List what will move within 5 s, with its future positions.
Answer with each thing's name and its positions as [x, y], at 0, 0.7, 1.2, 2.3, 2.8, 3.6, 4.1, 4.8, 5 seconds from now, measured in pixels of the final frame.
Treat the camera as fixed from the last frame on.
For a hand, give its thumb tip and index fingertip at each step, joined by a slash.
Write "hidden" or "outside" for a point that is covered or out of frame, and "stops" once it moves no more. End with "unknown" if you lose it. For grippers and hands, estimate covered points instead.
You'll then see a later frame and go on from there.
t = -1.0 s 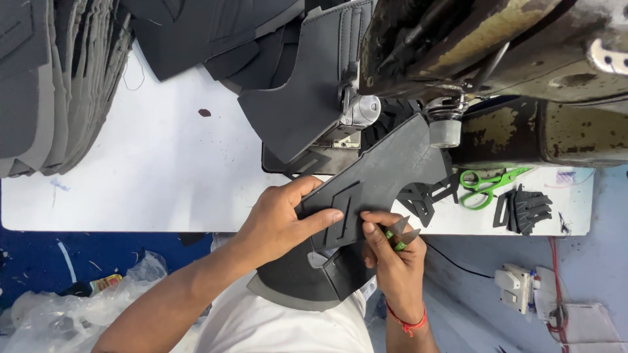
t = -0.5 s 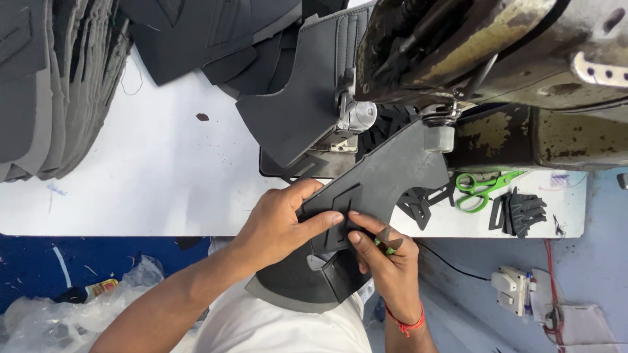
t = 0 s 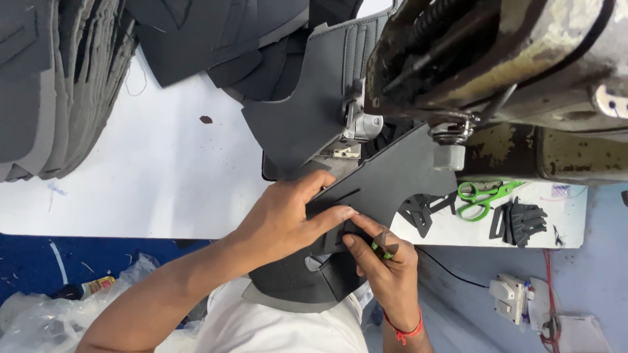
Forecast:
dark grey shoe upper with slotted overlay: [351, 211] [316, 194] [310, 182] [311, 149] [331, 122] [333, 126] [337, 131] [309, 129] [305, 135]
dark grey stitched shoe upper: [309, 106] [309, 106] [309, 106] [309, 106] [309, 106] [309, 106] [309, 106] [251, 34] [252, 44]
small green thread snips: [383, 246] [368, 207] [375, 180] [373, 149] [465, 264] hidden hidden [424, 220] [310, 214]
left hand: [344, 213]/[328, 188] [325, 148]/[318, 145] [327, 128]/[314, 123] [327, 116]/[325, 45] [320, 123]/[310, 96] [303, 108]/[301, 99] [270, 42]/[269, 33] [220, 127]/[214, 105] [219, 141]/[210, 127]
right hand: [349, 241]/[353, 218] [329, 199]/[336, 171] [336, 173]/[340, 149] [344, 130]/[352, 130] [434, 242]/[447, 242] [419, 178]/[432, 158] [445, 159]/[442, 155] [434, 204]/[407, 201] [307, 214]/[305, 209]

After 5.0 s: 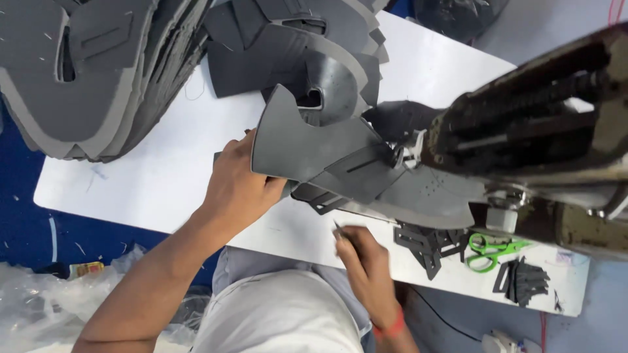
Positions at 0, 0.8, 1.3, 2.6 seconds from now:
dark grey shoe upper with slotted overlay: [353, 169] [350, 176] [370, 189] [338, 146]
dark grey stitched shoe upper: [329, 86] [311, 48] [318, 32] [318, 32]
small green thread snips: [345, 240] [340, 256] [429, 240] [460, 248]
left hand: [283, 166]/[279, 153] [298, 58]/[298, 40] [373, 206]/[359, 154] [363, 200]/[345, 220]
right hand: [344, 240]/[340, 235] [317, 255]/[322, 243] [413, 220]/[429, 206] [449, 227]/[452, 210]

